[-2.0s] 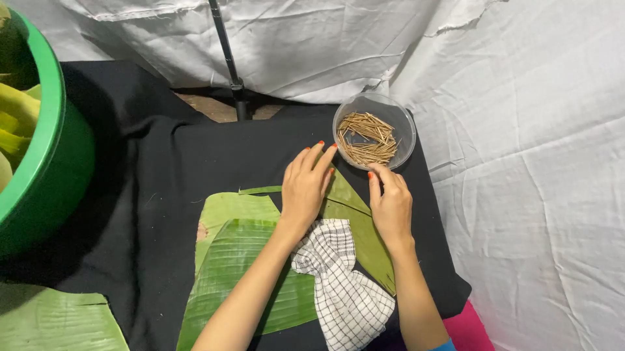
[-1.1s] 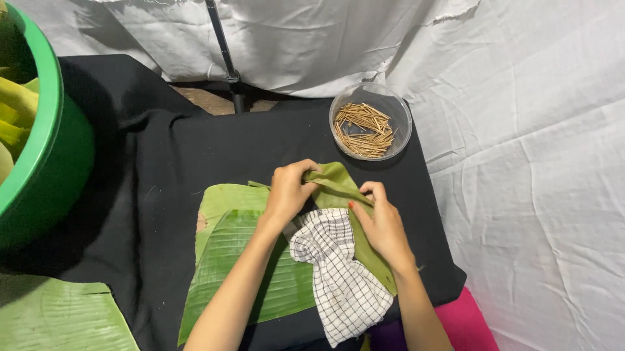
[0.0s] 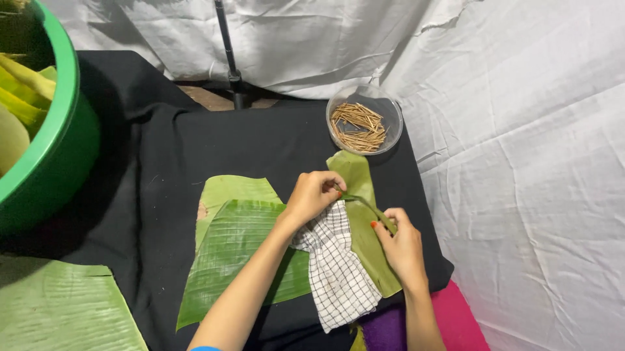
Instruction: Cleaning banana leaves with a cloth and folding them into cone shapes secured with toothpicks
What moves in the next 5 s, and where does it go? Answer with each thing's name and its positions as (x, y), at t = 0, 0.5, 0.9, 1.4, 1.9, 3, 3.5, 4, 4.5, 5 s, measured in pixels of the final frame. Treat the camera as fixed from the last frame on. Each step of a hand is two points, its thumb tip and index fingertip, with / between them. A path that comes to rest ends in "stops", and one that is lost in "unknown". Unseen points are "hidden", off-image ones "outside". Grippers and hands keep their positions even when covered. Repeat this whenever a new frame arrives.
dark green banana leaf piece: (244, 255) (244, 255) (253, 252) (252, 246) (249, 258) (265, 258) (258, 263) (236, 265) (259, 281) (271, 229)
checkered cloth: (337, 265) (337, 265) (337, 265) (337, 265) (319, 263) (276, 340) stops
wide olive leaf strip: (366, 222) (409, 228) stops
thin green leaf strip: (369, 206) (397, 211) (406, 228) stops
left hand: (337, 197)/(342, 191) (359, 199)/(363, 179) (219, 260)/(198, 233) (213, 289)/(212, 261) (191, 314)/(206, 273) (186, 305)/(199, 288) (180, 308)/(188, 292) (169, 298)/(152, 264) (166, 275)/(160, 271) (244, 272)/(222, 225)
right hand: (374, 227)/(383, 221) (417, 231)/(428, 210) (290, 261)/(289, 241) (287, 269)/(285, 252) (336, 251)/(334, 226) (314, 263)/(340, 237) (337, 277)/(321, 259) (320, 281)/(314, 274) (340, 251)/(348, 237) (324, 218)/(318, 213)

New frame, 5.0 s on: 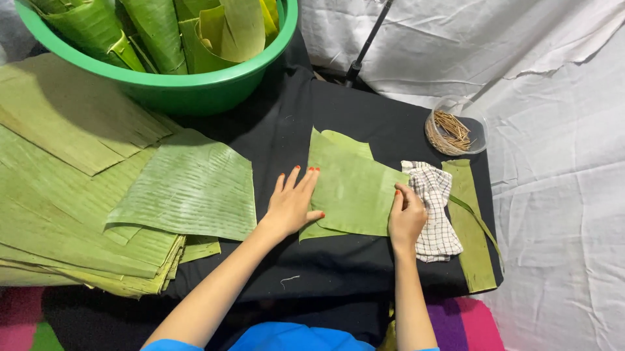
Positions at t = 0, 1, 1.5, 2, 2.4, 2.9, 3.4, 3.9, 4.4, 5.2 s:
dark green banana leaf piece: (353, 187) (349, 196) (346, 197) (344, 195) (338, 194) (337, 193) (333, 192) (333, 190) (331, 192) (333, 184)
pale green banana leaf piece: (344, 144) (303, 188) (297, 203) (306, 154) (303, 165) (310, 161) (304, 162) (307, 173) (309, 176) (303, 162)
left hand: (322, 215)/(316, 172) (283, 201)/(298, 188) (283, 208)/(309, 195) (293, 207)/(300, 204) (300, 200)/(304, 193) (305, 195)/(299, 194) (307, 194)/(300, 193) (319, 184)/(310, 189) (323, 174)/(315, 186) (325, 194)/(324, 185)
right hand: (397, 192)/(395, 186) (398, 192)/(394, 185) (395, 193)/(391, 185) (384, 198)/(390, 181) (366, 207)/(385, 180) (372, 210)/(372, 201) (360, 216)/(365, 204) (363, 206)/(361, 196) (365, 209)/(348, 199) (353, 206)/(359, 185)

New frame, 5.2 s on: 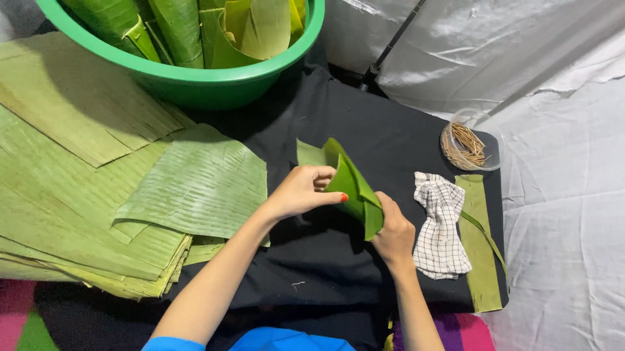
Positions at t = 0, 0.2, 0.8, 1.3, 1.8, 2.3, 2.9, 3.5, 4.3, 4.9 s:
dark green banana leaf piece: (352, 190) (354, 184) (359, 182) (356, 193) (353, 197) (350, 205) (346, 204) (349, 206) (364, 205) (370, 196)
pale green banana leaf piece: (337, 171) (336, 166) (340, 164) (332, 175) (322, 180) (322, 185) (306, 178) (313, 177) (318, 237) (324, 225)
left hand: (346, 201)/(344, 191) (331, 196)/(331, 194) (335, 190)/(335, 180) (349, 198)/(328, 204) (352, 195)/(333, 210) (354, 191)/(344, 204) (344, 187)/(320, 206) (347, 194)/(325, 212) (313, 205)/(324, 197) (311, 239)/(321, 205)
right hand: (368, 213)/(376, 193) (362, 216)/(371, 197) (368, 209)/(374, 200) (366, 217)/(374, 198) (368, 207)/(371, 190) (372, 197)/(362, 186) (357, 212)/(352, 179) (354, 228)/(361, 200) (389, 198)/(396, 193) (410, 196)/(414, 195)

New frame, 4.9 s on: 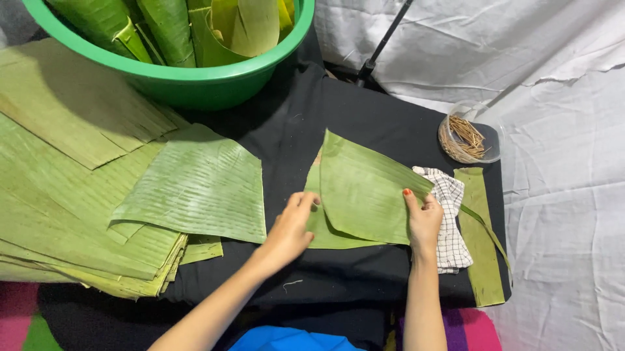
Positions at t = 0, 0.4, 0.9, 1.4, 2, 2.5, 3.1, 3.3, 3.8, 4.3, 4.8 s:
dark green banana leaf piece: (367, 191) (352, 225) (350, 211) (353, 194) (354, 193) (350, 194) (350, 196) (349, 197) (357, 203) (358, 200) (354, 198)
pale green banana leaf piece: (320, 222) (299, 263) (305, 254) (308, 232) (309, 234) (331, 216) (349, 222) (348, 223) (337, 238) (334, 244) (331, 241)
left hand: (308, 237)/(316, 202) (276, 202)/(295, 173) (304, 187)/(298, 163) (306, 179)/(300, 134) (293, 184)/(311, 184) (303, 207)/(311, 204) (323, 215)/(320, 209) (321, 217)/(320, 210) (325, 217)/(320, 221) (331, 214)/(321, 219) (328, 213)/(321, 217)
right hand: (407, 191)/(411, 189) (391, 200)/(391, 196) (381, 192)/(383, 186) (387, 185)/(402, 168) (387, 190)/(398, 167) (384, 192)/(400, 163) (375, 204)/(399, 176) (372, 207)/(393, 185) (379, 203)/(409, 185) (384, 207)/(400, 195) (384, 203)/(403, 191)

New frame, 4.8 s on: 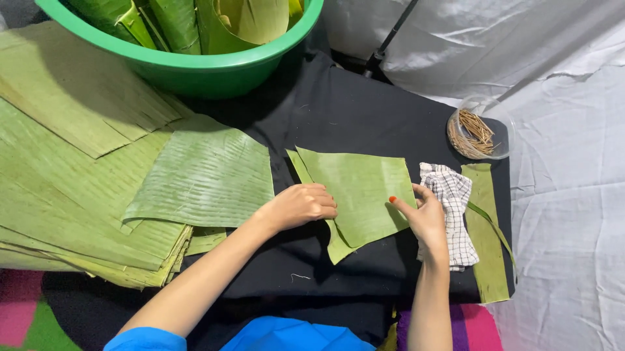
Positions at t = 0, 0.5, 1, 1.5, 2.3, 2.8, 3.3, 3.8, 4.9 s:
dark green banana leaf piece: (361, 193) (367, 188) (357, 192) (352, 188) (356, 191) (358, 188) (366, 191) (366, 191) (358, 171)
pale green banana leaf piece: (337, 236) (347, 220) (351, 194) (346, 187) (351, 189) (354, 186) (363, 188) (363, 188) (356, 168)
left hand: (334, 207)/(327, 211) (332, 207)/(325, 211) (339, 199)/(329, 200) (336, 194)/(326, 195) (346, 208)/(340, 199) (351, 217)/(341, 205) (357, 200)/(360, 196) (351, 195)/(357, 194) (370, 193)/(365, 182)
right hand: (391, 199)/(410, 188) (392, 204)/(397, 195) (401, 217)/(390, 198) (392, 211)/(374, 197) (358, 231)/(373, 184) (368, 204)/(378, 181) (379, 207)/(387, 186) (371, 204)/(384, 187) (368, 198)/(383, 191)

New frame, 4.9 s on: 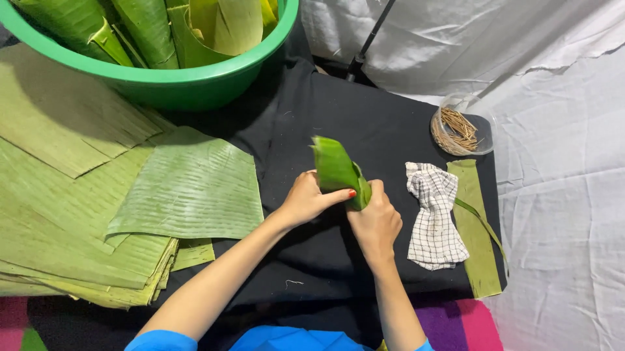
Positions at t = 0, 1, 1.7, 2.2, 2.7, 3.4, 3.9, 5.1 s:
dark green banana leaf piece: (342, 174) (353, 181) (435, 136) (431, 140) (430, 142) (427, 141) (356, 172) (315, 184)
pale green banana leaf piece: (340, 171) (347, 175) (429, 130) (425, 134) (424, 137) (422, 135) (349, 166) (309, 180)
toothpick: hidden hidden hidden (445, 141) (450, 144) (471, 144) (386, 192) (342, 200)
left hand: (353, 195)/(348, 184) (367, 188)/(362, 175) (440, 144)/(437, 135) (435, 148)/(434, 138) (434, 151)/(433, 141) (432, 151)/(432, 140) (366, 189)/(366, 172) (339, 205)/(327, 179)
right hand: (354, 200)/(368, 192) (382, 220)/(383, 200) (487, 158)/(483, 143) (452, 144)/(450, 146) (458, 148)/(458, 149) (476, 153)/(480, 149) (394, 202)/(403, 197) (345, 203)/(349, 209)

